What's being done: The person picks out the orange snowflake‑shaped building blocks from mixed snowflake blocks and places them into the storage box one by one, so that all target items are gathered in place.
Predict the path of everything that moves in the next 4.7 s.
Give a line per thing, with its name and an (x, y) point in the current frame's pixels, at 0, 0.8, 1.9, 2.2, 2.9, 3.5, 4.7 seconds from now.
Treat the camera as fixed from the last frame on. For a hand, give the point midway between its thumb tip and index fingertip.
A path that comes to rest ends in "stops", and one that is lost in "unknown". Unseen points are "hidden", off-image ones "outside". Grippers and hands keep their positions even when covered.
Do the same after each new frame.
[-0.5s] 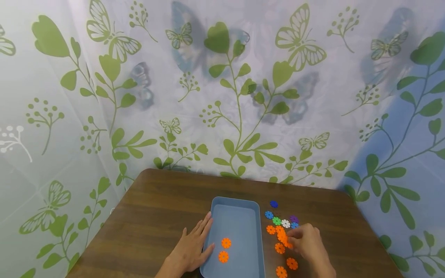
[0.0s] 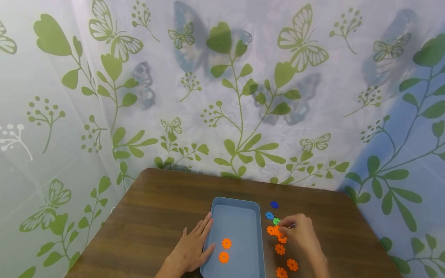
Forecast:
orange snowflake block: (279, 231) (262, 221) (243, 217) (238, 218) (232, 224) (230, 228) (228, 230)
right hand: (283, 230) (265, 218) (246, 215) (241, 217) (234, 222) (232, 226) (231, 228)

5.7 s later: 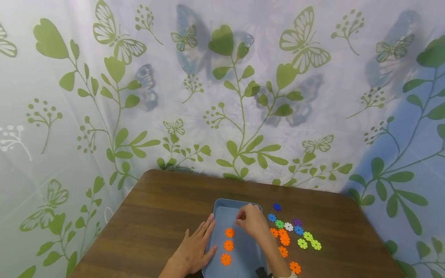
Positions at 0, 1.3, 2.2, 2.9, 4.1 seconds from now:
right hand: (239, 223) (276, 219) (291, 240) (298, 260) (299, 264)

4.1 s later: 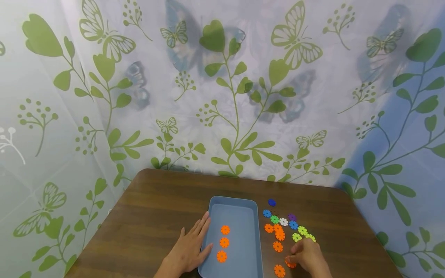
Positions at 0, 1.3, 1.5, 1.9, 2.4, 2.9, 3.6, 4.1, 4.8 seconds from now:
orange snowflake block: (291, 262) (292, 262) (293, 262) (294, 261) (295, 259) (295, 255) (297, 245) (286, 231) (264, 217)
right hand: (294, 259) (295, 260) (295, 260) (296, 259) (297, 256) (297, 254) (299, 243) (289, 229) (266, 216)

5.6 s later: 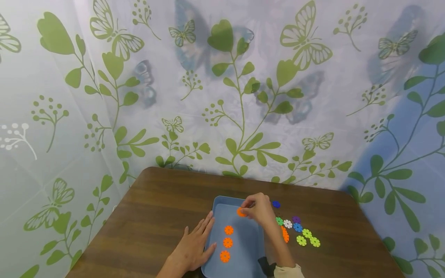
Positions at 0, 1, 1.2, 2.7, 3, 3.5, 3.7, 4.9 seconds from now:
orange snowflake block: (242, 212) (231, 216) stops
right hand: (243, 211) (234, 214) (233, 215) (233, 211) (240, 208) (262, 213) (274, 216) (302, 234)

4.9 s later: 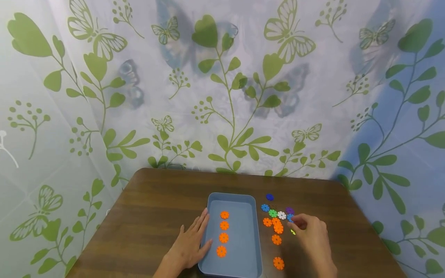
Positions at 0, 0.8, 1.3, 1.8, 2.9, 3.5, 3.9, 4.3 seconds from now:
orange snowflake block: (277, 225) (277, 225) (277, 226) (278, 227) (286, 231) (290, 227) (292, 221) (290, 213)
right hand: (294, 225) (287, 225) (280, 224) (281, 226) (289, 226) (292, 225) (294, 220) (293, 213)

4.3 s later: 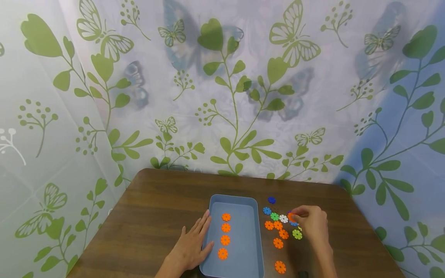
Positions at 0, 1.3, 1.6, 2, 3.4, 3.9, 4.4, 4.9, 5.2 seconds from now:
orange snowflake block: (293, 216) (276, 197) (269, 194) (261, 193) (233, 201) (230, 204) (228, 206) stops
right hand: (296, 216) (281, 196) (276, 194) (266, 193) (237, 200) (234, 203) stops

